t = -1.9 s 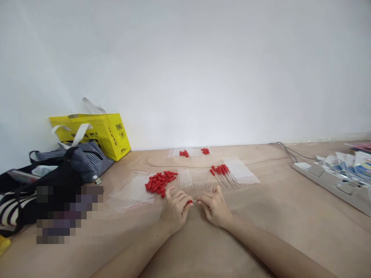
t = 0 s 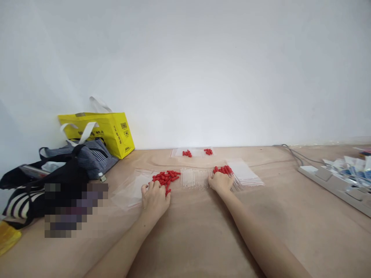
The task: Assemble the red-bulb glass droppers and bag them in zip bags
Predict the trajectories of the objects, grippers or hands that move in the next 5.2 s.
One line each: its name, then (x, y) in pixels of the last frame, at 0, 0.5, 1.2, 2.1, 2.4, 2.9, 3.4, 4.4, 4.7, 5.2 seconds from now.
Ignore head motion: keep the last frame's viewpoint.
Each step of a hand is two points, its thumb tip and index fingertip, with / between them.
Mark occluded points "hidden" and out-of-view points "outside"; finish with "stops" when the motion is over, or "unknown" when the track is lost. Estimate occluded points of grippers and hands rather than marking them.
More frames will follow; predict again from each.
red rubber bulb: hidden (185, 200) (186, 195) (187, 199) (188, 201) (189, 201) (188, 200) (213, 172) (212, 171) hidden
glass dropper tube: hidden (210, 179) (198, 196) (197, 200) (198, 201) (197, 201) (198, 200) hidden hidden hidden
red rubber bulb: hidden hidden hidden hidden hidden hidden hidden hidden (173, 187) (183, 189)
left hand: (168, 192)/(165, 195) (185, 200)/(186, 197) (185, 197)/(188, 198) (189, 199)/(190, 201) (190, 201)/(192, 203) (192, 202)/(193, 204) (190, 200)/(189, 203) (178, 190)/(177, 188) (174, 188)/(175, 189) (180, 191)/(185, 190)
right hand: (212, 177)/(214, 181) (213, 180)/(212, 181) (205, 198)/(199, 200) (202, 201)/(198, 204) (204, 201)/(200, 205) (200, 201)/(197, 203) (204, 199)/(200, 201) (216, 175)/(217, 179) stops

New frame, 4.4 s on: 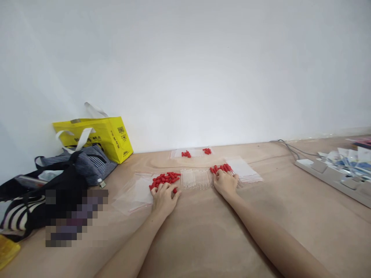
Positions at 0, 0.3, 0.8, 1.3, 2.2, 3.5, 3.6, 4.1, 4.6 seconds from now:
red rubber bulb: hidden (174, 188) (184, 190) (185, 193) (188, 196) (192, 201) (191, 200) (202, 173) (213, 170)
glass dropper tube: hidden hidden hidden (206, 188) (198, 196) (200, 200) (201, 199) (211, 180) (219, 179)
left hand: (179, 191)/(178, 189) (175, 189)/(176, 190) (181, 192)/(186, 190) (185, 195)/(188, 192) (190, 194)/(192, 196) (195, 201)/(197, 205) (195, 201)/(196, 202) (187, 197)/(183, 181) (171, 187)/(171, 182)
right hand: (215, 174)/(218, 177) (215, 174)/(215, 177) (214, 174)/(215, 177) (216, 195)/(205, 190) (204, 201)/(196, 200) (203, 200)/(199, 204) (204, 198)/(200, 201) (215, 183)/(213, 184) (223, 174)/(225, 176)

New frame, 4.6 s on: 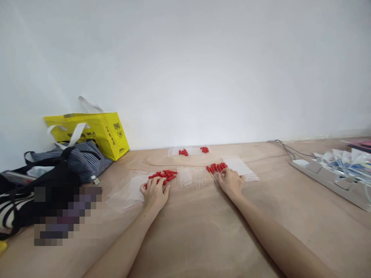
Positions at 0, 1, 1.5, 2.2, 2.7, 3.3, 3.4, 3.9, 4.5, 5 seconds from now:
red rubber bulb: hidden hidden hidden (186, 196) (184, 195) (185, 198) (185, 197) (190, 202) (186, 196) (208, 169)
glass dropper tube: hidden (205, 170) (209, 184) (202, 192) (196, 196) (197, 198) (197, 197) (198, 202) (196, 197) (213, 177)
left hand: (167, 185)/(167, 181) (165, 182)/(166, 180) (162, 181)/(165, 178) (188, 199)/(191, 195) (187, 195)/(190, 196) (189, 197)/(191, 200) (188, 196)/(190, 198) (191, 203)/(193, 207) (189, 197)/(190, 200) (171, 189)/(170, 180)
right hand: (220, 174)/(221, 175) (208, 174)/(207, 176) (214, 188)/(208, 186) (207, 194)/(205, 198) (202, 199)/(199, 203) (205, 200)/(199, 201) (204, 201)/(199, 202) (204, 201)/(201, 206) (200, 197)/(198, 202) (214, 178)/(213, 177)

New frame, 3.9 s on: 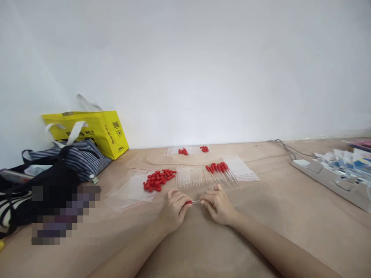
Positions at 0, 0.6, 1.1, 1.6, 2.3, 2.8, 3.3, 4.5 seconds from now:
red rubber bulb: (189, 202) (185, 196) (207, 169) stops
glass dropper tube: (198, 202) (195, 197) (212, 177) hidden hidden hidden hidden hidden
red rubber bulb: hidden hidden hidden hidden (157, 182) (184, 196) (185, 191) (188, 202)
glass dropper tube: hidden hidden hidden hidden (202, 171) (203, 196) (197, 193) (197, 201)
left hand: (191, 202)/(192, 207) (188, 197)/(189, 199) (170, 188)/(169, 180) (166, 186)/(165, 181) (158, 181)/(159, 181) (185, 197)/(187, 196) (185, 193)/(187, 194) (192, 202)/(193, 205)
right hand: (203, 201)/(201, 206) (199, 197)/(197, 202) (214, 178)/(213, 176) (208, 174)/(209, 177) (207, 178)/(208, 178) (207, 198)/(210, 196) (202, 192)/(204, 196) (202, 199)/(198, 205)

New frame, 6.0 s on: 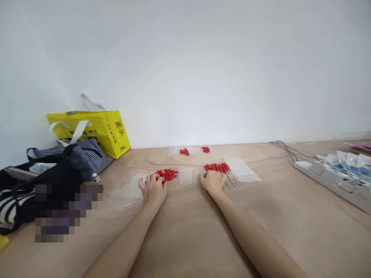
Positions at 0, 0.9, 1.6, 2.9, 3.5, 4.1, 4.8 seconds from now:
red rubber bulb: hidden (182, 193) (186, 193) (186, 197) (225, 168) hidden hidden
glass dropper tube: hidden (204, 175) (198, 194) (197, 197) hidden hidden hidden
left hand: (165, 181)/(164, 183) (184, 193)/(184, 194) (187, 194)/(188, 194) (191, 198)/(191, 200) (168, 185)/(168, 180) (170, 182)/(171, 177) (170, 184)/(175, 176)
right hand: (204, 174)/(206, 178) (204, 176)/(203, 178) (203, 198)/(199, 200) (200, 196)/(196, 197) (227, 176)/(226, 174) (209, 177)/(210, 178) (207, 179)/(209, 181)

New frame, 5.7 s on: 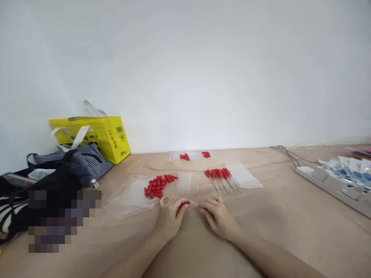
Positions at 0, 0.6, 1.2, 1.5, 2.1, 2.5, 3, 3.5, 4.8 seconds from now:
red rubber bulb: (185, 203) (189, 211) (189, 213) (185, 208) (205, 176) hidden hidden hidden hidden
glass dropper tube: (197, 205) (198, 211) (197, 212) (197, 207) (210, 185) hidden hidden hidden hidden
red rubber bulb: hidden hidden hidden hidden hidden hidden (160, 194) (179, 201) (187, 208)
glass dropper tube: hidden hidden hidden hidden hidden hidden hidden (208, 194) (196, 208)
left hand: (186, 203)/(189, 205) (190, 211)/(192, 216) (191, 214)/(192, 217) (189, 211)/(190, 207) (167, 194)/(166, 183) (162, 193)/(160, 189) (161, 195)/(160, 194) (179, 202)/(182, 204) (188, 209)/(191, 212)
right hand: (204, 210)/(196, 208) (212, 213)/(201, 213) (202, 211)/(198, 216) (204, 207)/(200, 210) (212, 185)/(210, 187) (207, 182)/(208, 184) (199, 182)/(200, 186) (210, 197)/(207, 200) (205, 210)/(198, 212)

